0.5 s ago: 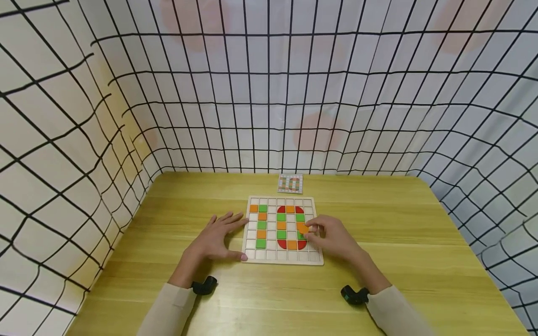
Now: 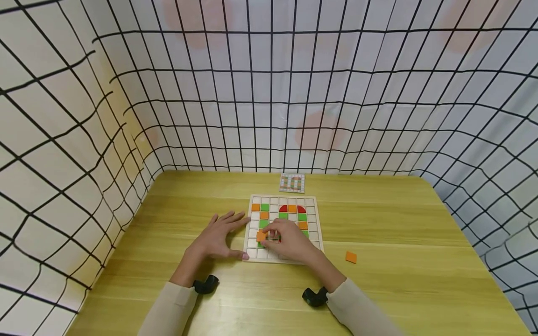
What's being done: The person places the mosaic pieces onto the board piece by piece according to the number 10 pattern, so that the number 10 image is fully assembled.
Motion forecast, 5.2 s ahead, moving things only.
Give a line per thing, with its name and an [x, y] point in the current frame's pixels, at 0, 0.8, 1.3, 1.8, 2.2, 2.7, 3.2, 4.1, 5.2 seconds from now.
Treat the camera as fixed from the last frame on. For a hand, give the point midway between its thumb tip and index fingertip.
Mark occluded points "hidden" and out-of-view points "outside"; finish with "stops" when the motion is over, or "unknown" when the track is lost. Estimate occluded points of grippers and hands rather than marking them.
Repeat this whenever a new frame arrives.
orange square mosaic tile: [261, 237] [252, 243] stops
orange square mosaic tile: [351, 257] [351, 257] [351, 257] [351, 256] [351, 256] [352, 255] [354, 253] [344, 240] [288, 239]
right hand: [266, 238] [256, 243] [258, 241] [293, 237] [333, 240] [352, 253] [359, 254] [347, 242] [293, 241]

